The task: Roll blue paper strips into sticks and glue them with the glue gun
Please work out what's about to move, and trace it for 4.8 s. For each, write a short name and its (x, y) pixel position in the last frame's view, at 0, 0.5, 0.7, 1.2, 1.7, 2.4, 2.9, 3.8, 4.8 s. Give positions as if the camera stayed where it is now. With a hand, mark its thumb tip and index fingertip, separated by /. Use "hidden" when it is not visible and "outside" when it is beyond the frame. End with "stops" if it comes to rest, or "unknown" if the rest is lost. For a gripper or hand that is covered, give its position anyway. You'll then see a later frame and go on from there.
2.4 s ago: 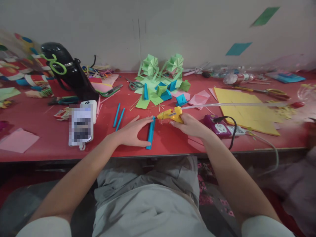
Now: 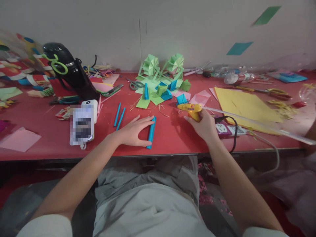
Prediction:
left hand: (151, 146)/(157, 123) (150, 145)/(158, 123) (147, 143)/(158, 124) (143, 137)/(152, 127) (142, 129)/(147, 130) (138, 130)/(144, 131) (139, 130)/(142, 131) (139, 133)/(143, 133) (149, 139)/(149, 130)
right hand: (185, 116)/(192, 112) (191, 130)/(189, 128) (172, 122)/(163, 123) (164, 123)/(159, 126) (165, 126)/(163, 128) (165, 127)/(163, 127) (165, 127)/(162, 128) (170, 131)/(161, 130) (159, 139)/(154, 128)

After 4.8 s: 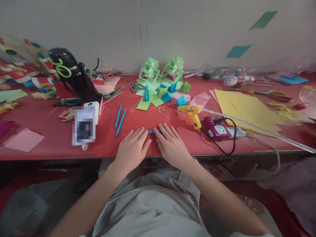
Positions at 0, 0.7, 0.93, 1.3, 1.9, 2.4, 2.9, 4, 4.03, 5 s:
left hand: (149, 140)/(149, 131) (156, 147)/(155, 132) (156, 147)/(153, 132) (156, 147)/(154, 132) (155, 147)/(154, 132) (155, 147)/(156, 131) (159, 146)/(156, 131) (160, 144)/(156, 131) (160, 144)/(156, 131) (150, 138)/(153, 130)
right hand: (159, 140)/(154, 129) (166, 137)/(162, 127) (168, 128)/(163, 126) (165, 128)/(163, 128) (160, 144)/(158, 129) (161, 144)/(159, 128) (162, 142)/(160, 130) (163, 145)/(164, 150) (163, 145)/(164, 150) (163, 135)/(155, 129)

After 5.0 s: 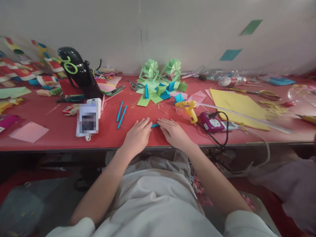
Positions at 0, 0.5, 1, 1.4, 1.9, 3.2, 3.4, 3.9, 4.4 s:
rolled blue paper stick: (155, 125) (152, 118) (152, 111) (154, 108) (153, 109) (156, 105) (156, 105) (153, 103) (156, 105)
left hand: (150, 130)/(153, 124) (151, 121)/(152, 119) (156, 110)/(155, 112) (156, 108)/(154, 112) (155, 107)/(152, 114) (153, 108)/(151, 113) (153, 108)/(151, 114) (149, 105)/(150, 112) (153, 107)/(150, 112)
right hand: (162, 128)/(155, 123) (157, 120)/(156, 118) (156, 104)/(159, 108) (157, 103)/(159, 108) (159, 101)/(161, 108) (163, 97)/(162, 105) (163, 98)/(162, 105) (161, 100)/(160, 97) (162, 100)/(165, 102)

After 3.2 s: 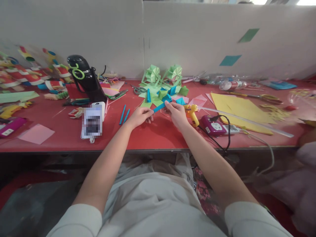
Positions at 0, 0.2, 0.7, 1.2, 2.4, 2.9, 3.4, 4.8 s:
rolled blue paper stick: (158, 109) (158, 108) (155, 107) (158, 108) (163, 108) (164, 106) (163, 108) (157, 110)
right hand: (165, 101)/(164, 108) (165, 101)/(165, 109) (163, 104)/(162, 101) (164, 104)/(167, 106) (161, 106)/(163, 109) (163, 105)/(165, 108) (163, 105)/(165, 109) (159, 107)/(160, 110)

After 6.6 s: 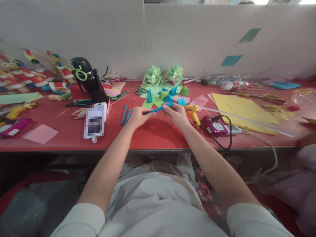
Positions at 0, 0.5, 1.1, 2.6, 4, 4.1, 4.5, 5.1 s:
rolled blue paper stick: (160, 109) (164, 108) (167, 107) (166, 108) (160, 109) (159, 110) stops
left hand: (156, 114)/(156, 111) (158, 114)/(157, 114) (156, 113)/(156, 115) (158, 114)/(157, 115) (157, 114)/(155, 116) (158, 114)/(155, 118) (158, 114)/(156, 118) (159, 115)/(157, 118)
right hand: (163, 106)/(162, 107) (160, 109)/(160, 111) (163, 106)/(163, 108) (160, 109)/(160, 111) (163, 106)/(162, 109) (162, 106)/(162, 109) (161, 107)/(162, 112) (159, 109)/(160, 114)

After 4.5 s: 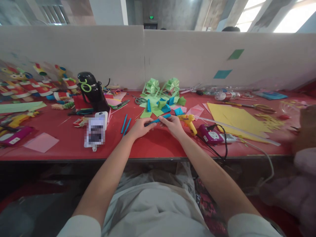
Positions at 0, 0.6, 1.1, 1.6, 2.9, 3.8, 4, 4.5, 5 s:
rolled blue paper stick: (157, 120) (157, 121) (156, 121) (148, 111) (131, 115) stops
green paper strip: hidden hidden hidden hidden (152, 114) (155, 137) (154, 139) (153, 129) (154, 124)
left hand: (157, 123)/(155, 127) (157, 124)/(156, 127) (156, 123)/(155, 128) (144, 115)/(145, 120) (145, 124)/(149, 122) (151, 129)/(151, 118) (152, 134)/(153, 134) (147, 125)/(147, 123) (152, 116)/(152, 119)
right hand: (159, 117)/(160, 121) (157, 118)/(158, 123) (158, 118)/(159, 122) (156, 120)/(155, 116) (153, 115)/(157, 112) (157, 137)/(166, 137) (158, 135)/(160, 136) (163, 128)/(160, 124) (162, 123)/(161, 120)

